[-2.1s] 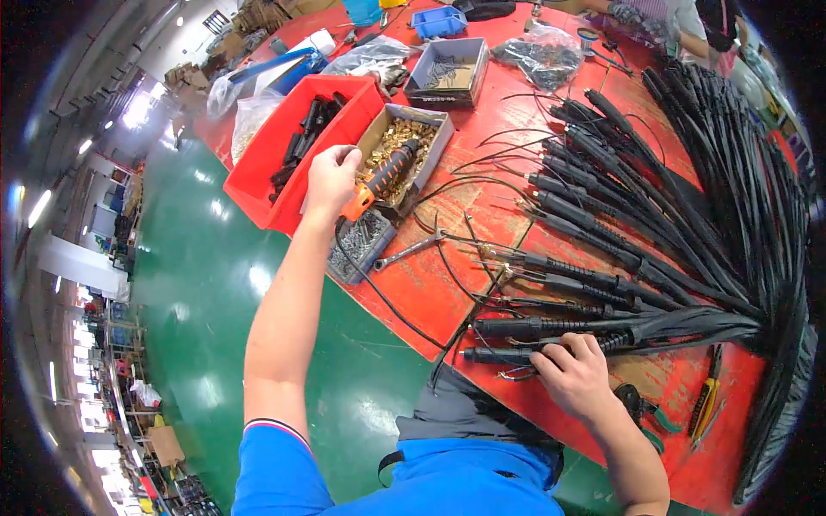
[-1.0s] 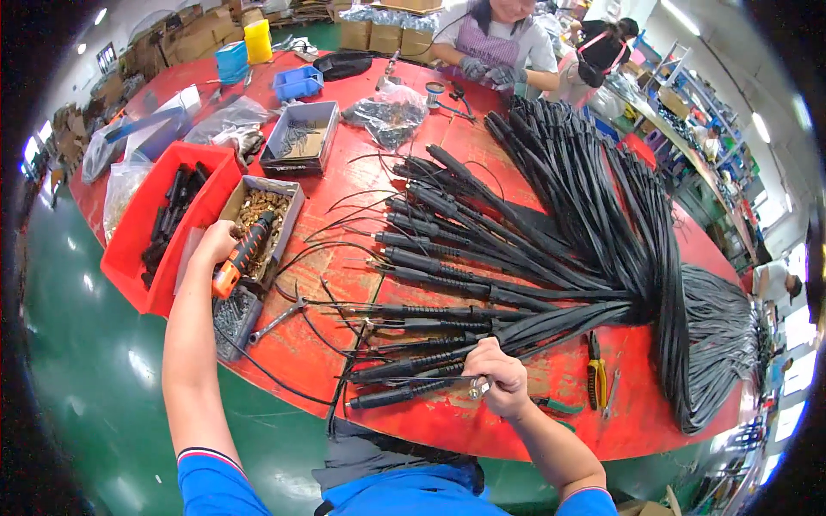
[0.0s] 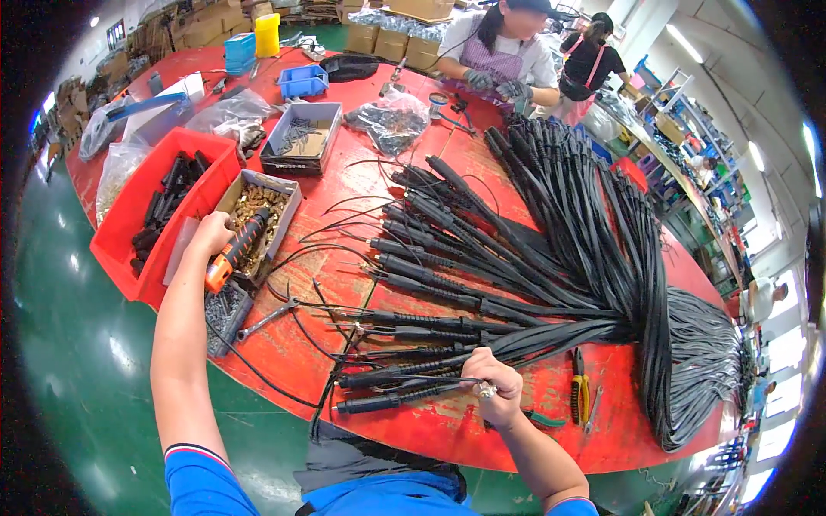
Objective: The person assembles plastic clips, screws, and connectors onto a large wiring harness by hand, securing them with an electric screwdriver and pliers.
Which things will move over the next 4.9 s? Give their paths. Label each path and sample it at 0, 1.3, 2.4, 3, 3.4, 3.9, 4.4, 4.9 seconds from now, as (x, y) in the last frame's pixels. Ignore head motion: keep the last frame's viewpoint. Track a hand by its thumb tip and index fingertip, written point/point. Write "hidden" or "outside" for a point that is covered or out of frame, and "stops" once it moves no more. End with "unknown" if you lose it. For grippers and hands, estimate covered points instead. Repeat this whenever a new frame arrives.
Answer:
black cable with ribbed sleeve: (488, 352) (476, 367) (465, 380) stops
small brass fitting: hidden (344, 443) (391, 439) (380, 441) (384, 439) (387, 435) stops
left hand: (238, 234)/(232, 228) (348, 446)/(347, 433) (386, 442)/(396, 445) (379, 445)/(382, 437) (382, 444)/(383, 437) (385, 440)/(385, 433) (391, 441)/(388, 435) (394, 441)/(386, 432)
right hand: (474, 384)/(471, 381) (429, 413)/(421, 406) (405, 438)/(416, 430) (404, 434)/(414, 429) (404, 437)/(412, 431) (403, 433)/(411, 430) (403, 434)/(406, 428) (404, 437)/(400, 428)

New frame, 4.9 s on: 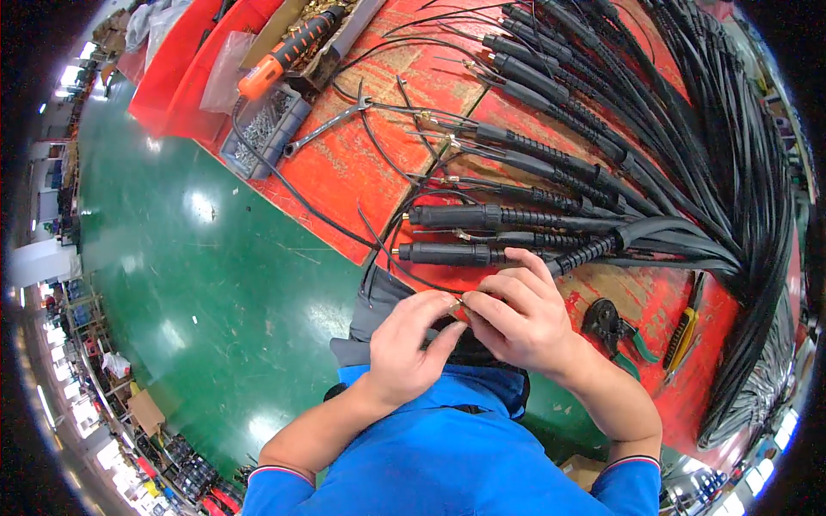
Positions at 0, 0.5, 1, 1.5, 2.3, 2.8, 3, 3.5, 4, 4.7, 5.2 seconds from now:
black cable with ribbed sleeve: (585, 254) (591, 249) (597, 242) (596, 253) (593, 256) (593, 259) (591, 260) (591, 265) (583, 263) (572, 255) (577, 276)
small brass fitting: (458, 302) (458, 302) (450, 303) (461, 312) (460, 319) (465, 326) (466, 324) (474, 322) (459, 315) (453, 304) (474, 358)
large silver combination wrench: (328, 126) (328, 126) (328, 126) (328, 126) (328, 126) (328, 126) (328, 126) (328, 126) (328, 126) (336, 74) (448, 329)
left hand: (462, 317)/(455, 302) (452, 305)/(459, 327) (466, 311)/(453, 300) (465, 327)/(459, 323) (472, 328)/(470, 327) (469, 326)/(472, 340) (473, 332)/(471, 328) (481, 333)/(480, 326) (457, 332)/(447, 320) (339, 93)/(334, 89) (432, 334)/(432, 328)
right hand: (478, 314)/(475, 300) (486, 299)/(485, 281) (471, 296)/(474, 291) (477, 314)/(478, 301) (478, 316)/(480, 305) (481, 321)/(483, 311) (483, 322)/(486, 311) (488, 324)/(490, 311) (504, 314)/(507, 295) (497, 286)/(492, 288) (517, 329)/(511, 316)

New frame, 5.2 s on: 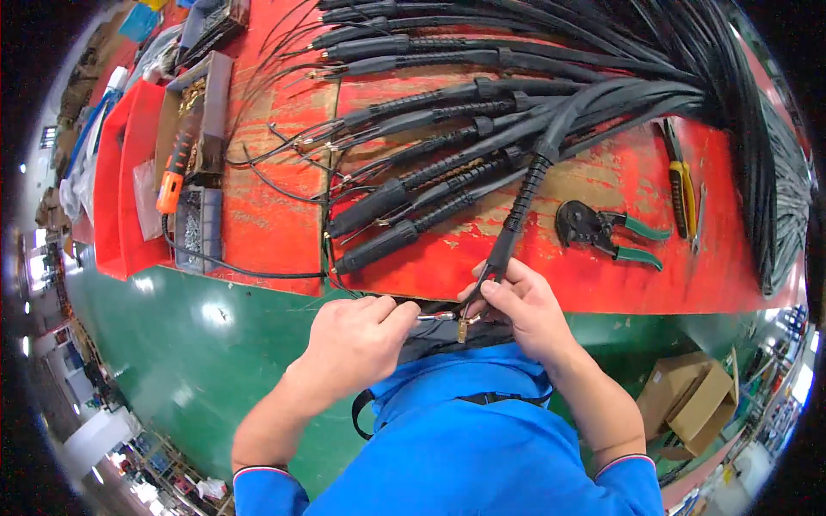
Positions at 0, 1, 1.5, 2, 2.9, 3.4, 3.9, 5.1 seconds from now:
black cable with ribbed sleeve: (524, 200) (529, 199) (515, 188) (514, 196) (528, 182) stops
large silver combination wrench: (419, 316) (408, 322) (406, 316) (409, 308) (411, 305) (409, 304) (411, 308) (404, 304)
small silver wrench: (700, 219) (700, 219) (700, 219) (697, 222) (519, 321) (506, 325) (503, 327) (495, 321)
left hand: (409, 328)/(405, 322) (465, 371)/(438, 323) (462, 354)/(417, 329) (465, 347)/(421, 322) (474, 344)/(432, 320) (475, 345)/(429, 319) (475, 342)/(434, 322) (474, 339)/(428, 317)
right hand: (489, 283)/(480, 273) (491, 288)/(479, 275) (523, 275)/(514, 268) (704, 223)/(709, 218) (551, 344)/(545, 326) (542, 346)/(534, 327) (519, 340)/(522, 331) (536, 343)/(539, 331)

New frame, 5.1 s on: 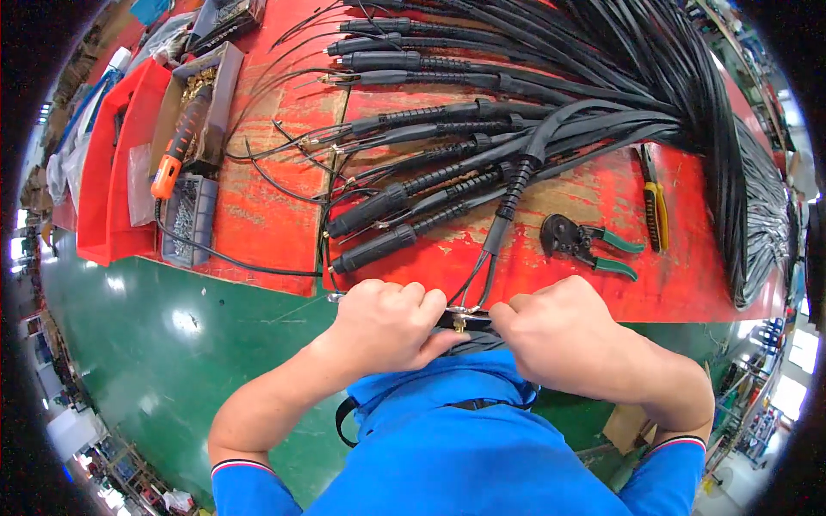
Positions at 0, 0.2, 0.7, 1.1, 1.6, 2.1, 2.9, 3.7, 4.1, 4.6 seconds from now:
black cable with ribbed sleeve: (514, 193) (512, 196) (511, 197) (510, 199) (512, 199) (499, 203) (486, 212) (509, 191) (512, 187) (509, 181)
small brass fitting: (460, 324) (458, 323) (458, 321) (459, 320) (461, 324) (447, 311) (421, 299) (422, 301) (420, 301) (430, 308)
large silver combination wrench: (398, 304) (396, 304) (400, 303) (402, 304) (405, 304) (396, 292) (270, 218) (255, 190) stops
small silver wrench: (488, 319) (485, 320) (488, 317) (489, 318) (492, 320) (490, 317) (680, 232) (682, 242) stops
left hand: (464, 340)/(420, 318) (461, 339)/(420, 319) (461, 334)/(424, 317) (460, 334)/(425, 317) (463, 334)/(425, 318) (453, 333)/(417, 303) (265, 191)/(272, 188) (436, 310)/(422, 300) (429, 307)/(417, 295) (429, 317)/(415, 304)
right hand: (525, 341)/(527, 329) (508, 334)/(522, 329) (496, 329)/(523, 327) (497, 329)/(522, 328) (502, 329)/(527, 330) (499, 322)/(523, 318) (677, 240)/(680, 228) (458, 296)/(431, 270) (453, 302)/(431, 283) (451, 299)/(435, 288)

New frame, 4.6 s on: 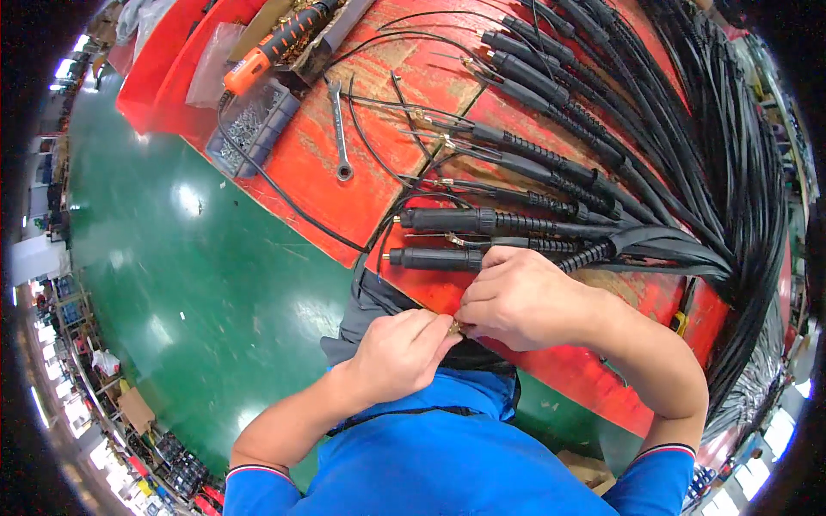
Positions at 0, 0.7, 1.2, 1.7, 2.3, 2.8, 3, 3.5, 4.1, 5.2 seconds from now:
black cable with ribbed sleeve: (585, 257) (584, 264) (581, 262) (585, 267) (575, 273) (565, 253) (562, 251) (563, 250) (570, 255) (592, 264)
small brass fitting: (454, 328) (451, 335) (454, 324) (456, 333) (458, 343) (437, 300) (433, 297) (434, 291) (453, 296) hidden
left hand: (455, 340)/(450, 324) (458, 351)/(451, 334) (455, 342)/(448, 325) (454, 364)/(447, 352) (460, 358)/(457, 343) (438, 302)/(436, 337) (432, 293)/(428, 331) (432, 283)/(454, 317) (444, 296)/(454, 320) (232, 23)/(230, 15)
right hand: (484, 336)/(475, 319) (482, 346)/(470, 321) (481, 336)/(479, 316) (495, 351)/(496, 336) (627, 315)/(622, 308) (522, 292)/(499, 287) (510, 293)/(493, 285) (507, 298)/(490, 293) (506, 305)/(496, 278) (500, 307)/(508, 282)

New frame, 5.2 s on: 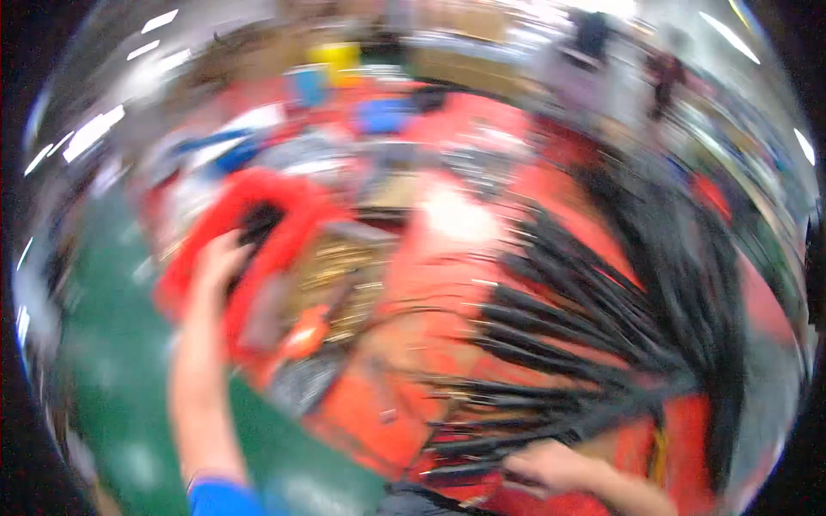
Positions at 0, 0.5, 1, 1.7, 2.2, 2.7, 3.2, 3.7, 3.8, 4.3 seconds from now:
black cable with ribbed sleeve: (568, 439) (550, 429) (556, 424) (544, 450) (540, 451) (541, 451) (539, 453) (542, 452) (542, 452) (562, 440)
black plastic handle tube: hidden hidden hidden (422, 515) (424, 515) (429, 513) (425, 512) (425, 514) (424, 514) outside
right hand: (509, 487)/(510, 471) (497, 475)/(504, 460) (503, 468)/(498, 452) (522, 465)/(520, 452) (527, 464)/(527, 453) (525, 465)/(527, 453) (524, 467)/(526, 455) (525, 465)/(526, 455) (526, 465)/(527, 456) (529, 470)/(529, 470)

